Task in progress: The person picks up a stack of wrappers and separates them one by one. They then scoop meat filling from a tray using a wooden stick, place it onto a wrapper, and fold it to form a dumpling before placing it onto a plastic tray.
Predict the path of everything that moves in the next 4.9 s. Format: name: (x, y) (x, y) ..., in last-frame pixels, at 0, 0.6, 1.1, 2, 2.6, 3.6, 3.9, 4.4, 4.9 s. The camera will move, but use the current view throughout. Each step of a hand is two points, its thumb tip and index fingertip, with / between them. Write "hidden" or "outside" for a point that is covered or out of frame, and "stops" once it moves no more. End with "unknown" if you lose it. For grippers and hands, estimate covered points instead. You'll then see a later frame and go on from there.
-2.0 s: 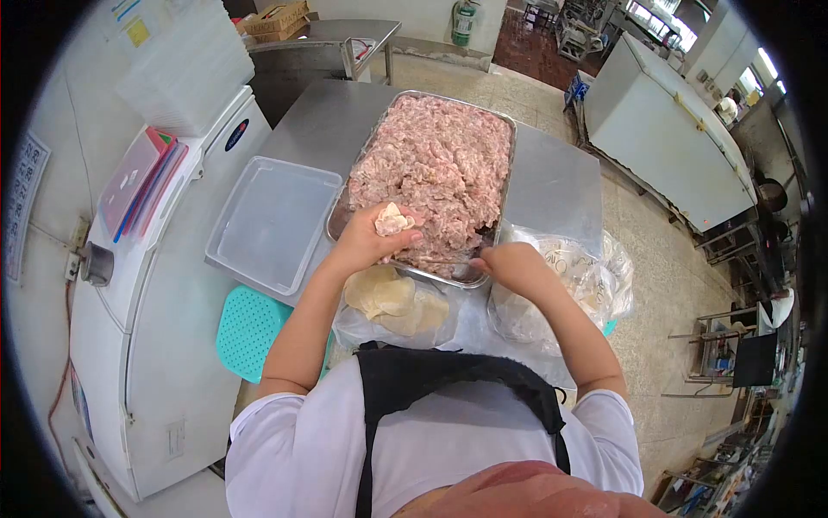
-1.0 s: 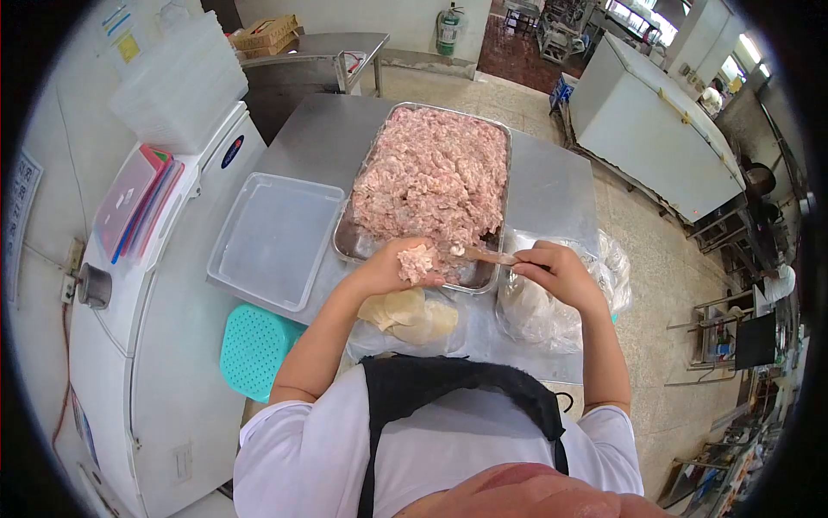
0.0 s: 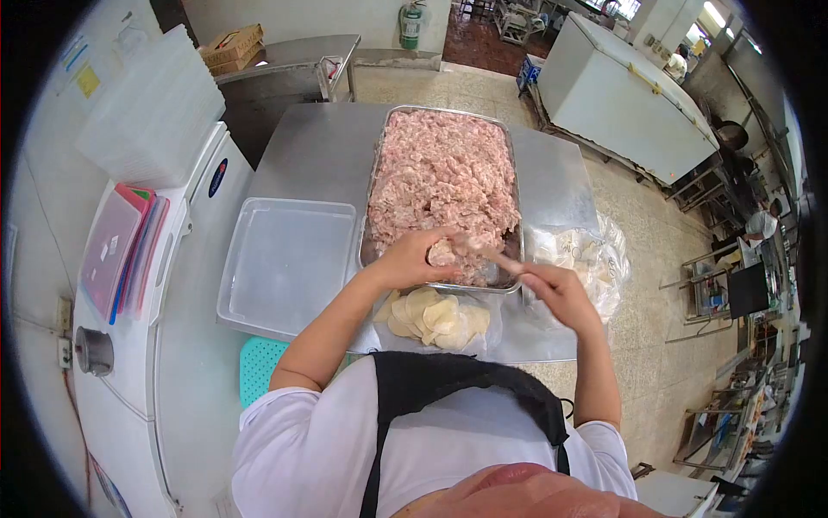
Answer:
wooden spreading stick: (499, 259) (497, 262) (488, 266) (511, 244) (513, 243) (472, 266) (467, 278) (479, 263) (490, 256)
open-topped meat dumpling: (442, 253) (436, 247) (450, 258) (442, 248) (443, 249) (423, 235) (411, 237) (443, 260) (438, 260)
left hand: (457, 272)/(457, 238) (453, 266)/(447, 245) (460, 276)/(457, 250) (466, 267)/(464, 238) (464, 272)/(454, 242) (445, 247)/(442, 217) (435, 250)/(429, 232) (463, 277)/(455, 251) (452, 278)/(447, 258)
right hand: (522, 278)/(519, 267) (516, 269)/(513, 255) (520, 280)/(517, 262) (531, 265)/(528, 252) (543, 258)/(538, 243) (497, 264)/(511, 266) (487, 271)/(498, 278) (509, 268)/(505, 259) (519, 265)/(516, 253)

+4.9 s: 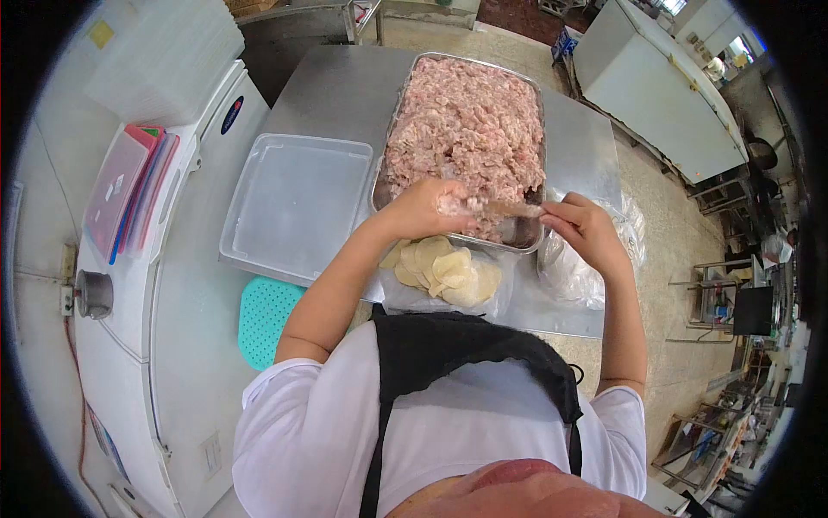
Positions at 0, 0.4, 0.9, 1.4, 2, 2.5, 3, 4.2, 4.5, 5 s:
wooden spreading stick: (512, 208) (519, 204) (540, 209) (499, 223) (525, 210) (508, 218) (508, 219) (489, 178) stops
open-topped meat dumpling: (455, 206) (448, 198) (462, 206) (461, 202) (465, 211) (464, 211) (461, 207) (333, 166) (357, 155) (361, 151)
left hand: (469, 227)/(466, 206) (467, 211)/(460, 188) (482, 229)/(470, 201) (482, 228)/(476, 197) (485, 242)/(480, 216) (486, 237)/(481, 208) (480, 228)/(476, 199) (344, 176)/(334, 151) (362, 164)/(343, 126) (364, 161)/(356, 138)
right hand: (542, 223)/(540, 210) (544, 214)/(544, 204) (559, 226)/(550, 222) (533, 242)/(526, 239) (556, 234)/(561, 219) (556, 238)/(558, 219) (559, 236)/(562, 217) (501, 208)/(487, 209) stops

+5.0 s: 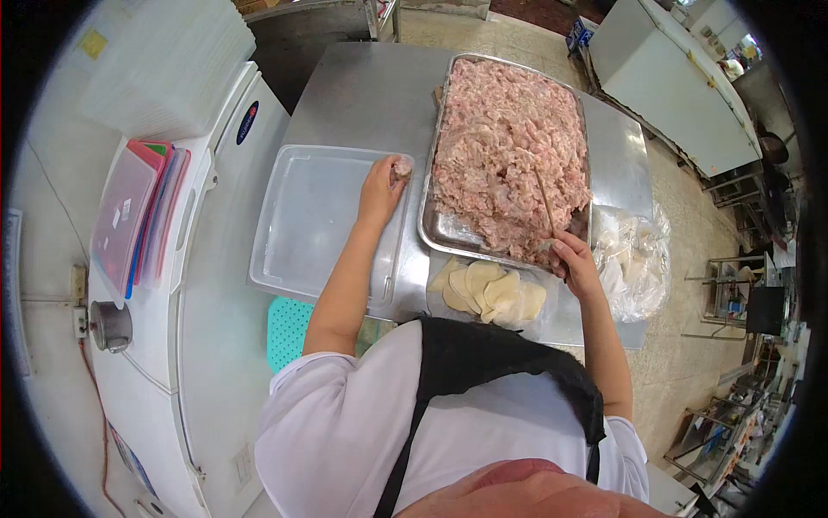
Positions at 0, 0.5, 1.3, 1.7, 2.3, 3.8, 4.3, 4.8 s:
wooden spreading stick: (546, 205) (533, 212) (565, 238) (550, 248) (527, 263) hidden hidden (533, 231)
round dumpling wrapper with filling: hidden hidden hidden (505, 278) (479, 271) (457, 247) (425, 230) (485, 233)
left hand: (405, 177)/(396, 152) (395, 172)/(386, 147) (513, 299)/(515, 287) (498, 279)/(494, 273) (474, 261)/(469, 254) (446, 231)/(450, 221) (413, 216)/(411, 201) (457, 205)/(473, 193)
right hand: (555, 237)/(542, 232) (555, 244)/(545, 238) (588, 247)/(591, 246) (584, 253)/(585, 253) (560, 264)/(562, 262) (544, 246)/(552, 249) (559, 247)/(567, 250) (550, 245)/(543, 239)

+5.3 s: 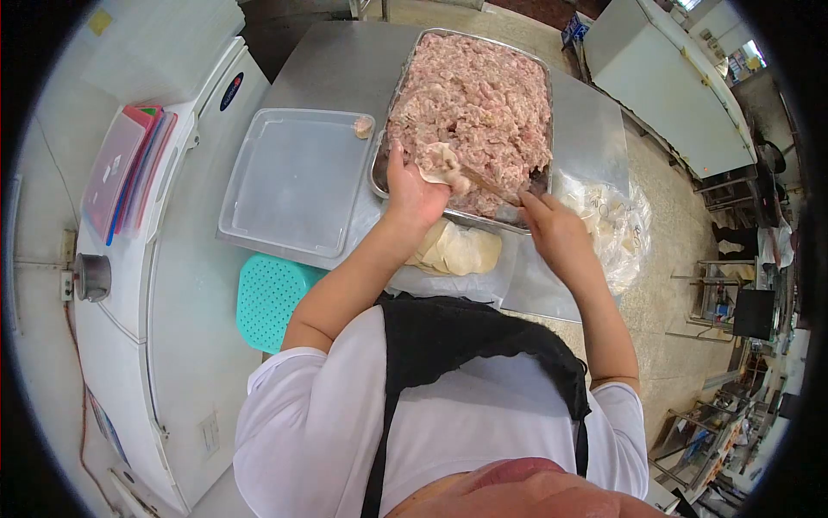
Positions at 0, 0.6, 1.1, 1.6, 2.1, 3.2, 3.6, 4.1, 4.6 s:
wooden spreading stick: (489, 186) (509, 192) (489, 180) (460, 171) (506, 138) (514, 178) (516, 194) (537, 172) (518, 209)
round dumpling wrapper with filling: (440, 164) (412, 156) (422, 171) (431, 161) (435, 138) (474, 163) (494, 198) (476, 174) (476, 194)
left hand: (393, 137)/(437, 131) (376, 138)/(404, 124) (392, 152)/(409, 138) (377, 123)/(430, 121) (412, 121)/(440, 106) (496, 188)/(483, 148) (515, 206)/(510, 178) (502, 192)/(490, 158) (501, 214)/(487, 180)
right hand: (526, 210)/(525, 194) (514, 189)/(523, 190) (509, 190)/(504, 206) (514, 195)/(509, 175) (541, 186)/(536, 166) (552, 192)/(547, 177) (555, 207)/(545, 190) (569, 192)/(563, 182) (571, 221)/(567, 202)

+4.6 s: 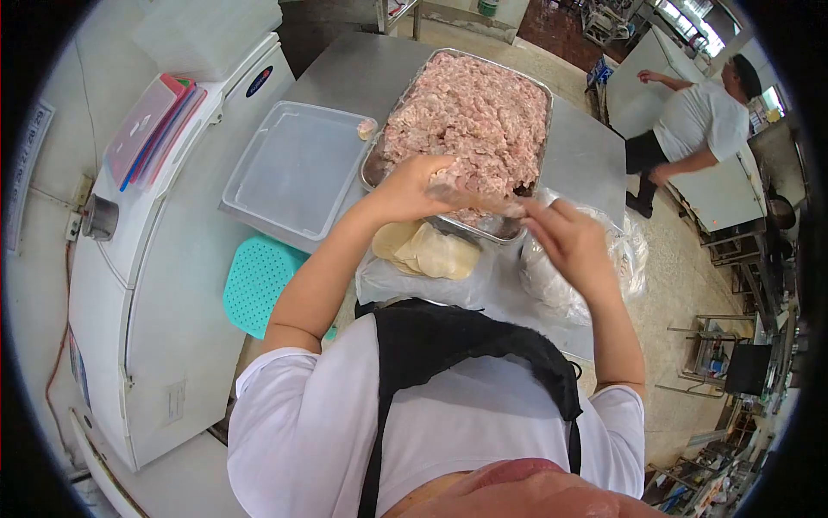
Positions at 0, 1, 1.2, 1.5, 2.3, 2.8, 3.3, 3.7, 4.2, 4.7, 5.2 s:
wooden spreading stick: (479, 201) (383, 176) (419, 172) (431, 189) (472, 165) (414, 176) (435, 159) (451, 164) (457, 154) (481, 215) (469, 213)
round dumpling wrapper with filling: (442, 185) (365, 156) (377, 159) (399, 179) (404, 166) (390, 166) (365, 154) (334, 137) (353, 124) stops
left hand: (463, 206)/(455, 174) (374, 187)/(378, 164) (385, 188)/(395, 156) (408, 204)/(425, 171) (423, 192)/(428, 165) (402, 189)/(413, 159) (377, 176)/(381, 149) (343, 144)/(338, 120) (356, 132)/(348, 98) (384, 177)/(389, 160) (427, 261)/(432, 250)
right hand: (531, 217)/(529, 199) (430, 203)/(436, 187) (469, 199)/(478, 181) (480, 226)/(487, 206) (513, 204)/(519, 178) (468, 204)/(471, 182) (468, 187)/(473, 173) (476, 188)/(482, 179) (475, 183)/(479, 179) (501, 224)/(513, 234) (504, 215)/(509, 218)

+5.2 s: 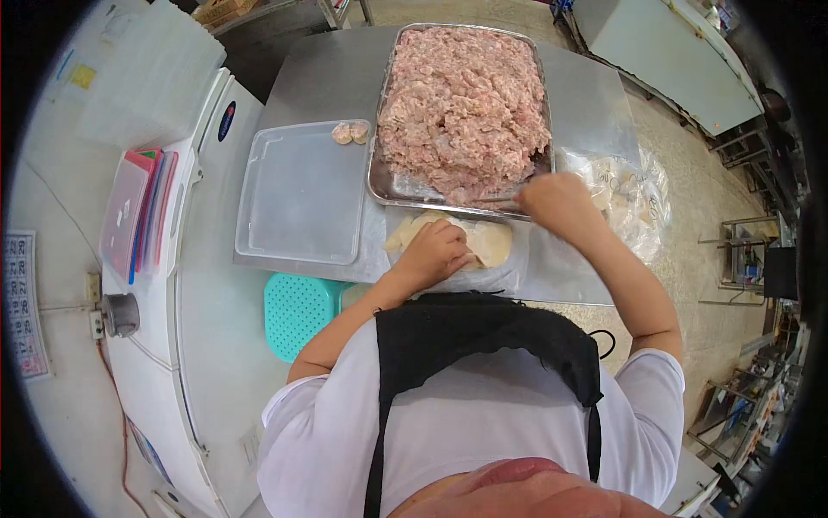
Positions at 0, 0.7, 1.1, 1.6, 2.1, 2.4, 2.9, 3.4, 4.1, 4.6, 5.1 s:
wooden spreading stick: (494, 201) (502, 207) (487, 201) (493, 193) (472, 182) (463, 204) (467, 147) (471, 191) (464, 148) (495, 193) (434, 181)
round dumpling wrapper: hidden (471, 257) (469, 262) (437, 221) (371, 170) (355, 166) (431, 149) (379, 157) (430, 162) (377, 137) (356, 149)
left hand: (465, 260)/(467, 248) (472, 262)/(466, 251) (469, 261)/(467, 251) (420, 199)/(422, 200) (352, 152)/(364, 136) (336, 148)/(353, 132) (381, 115)/(429, 108) (336, 137)/(370, 122) (386, 133)/(425, 124) (330, 121)/(368, 107) (315, 139)/(340, 122)
right hand: (531, 195)/(537, 196) (525, 206)/(531, 203) (503, 198)/(517, 197) (514, 188)/(524, 197) (488, 184)/(501, 187) (474, 193)/(483, 199) (500, 176)/(500, 164) (490, 188)/(507, 192) (498, 169)/(493, 175) (509, 189)/(521, 191) (449, 180)/(465, 185)

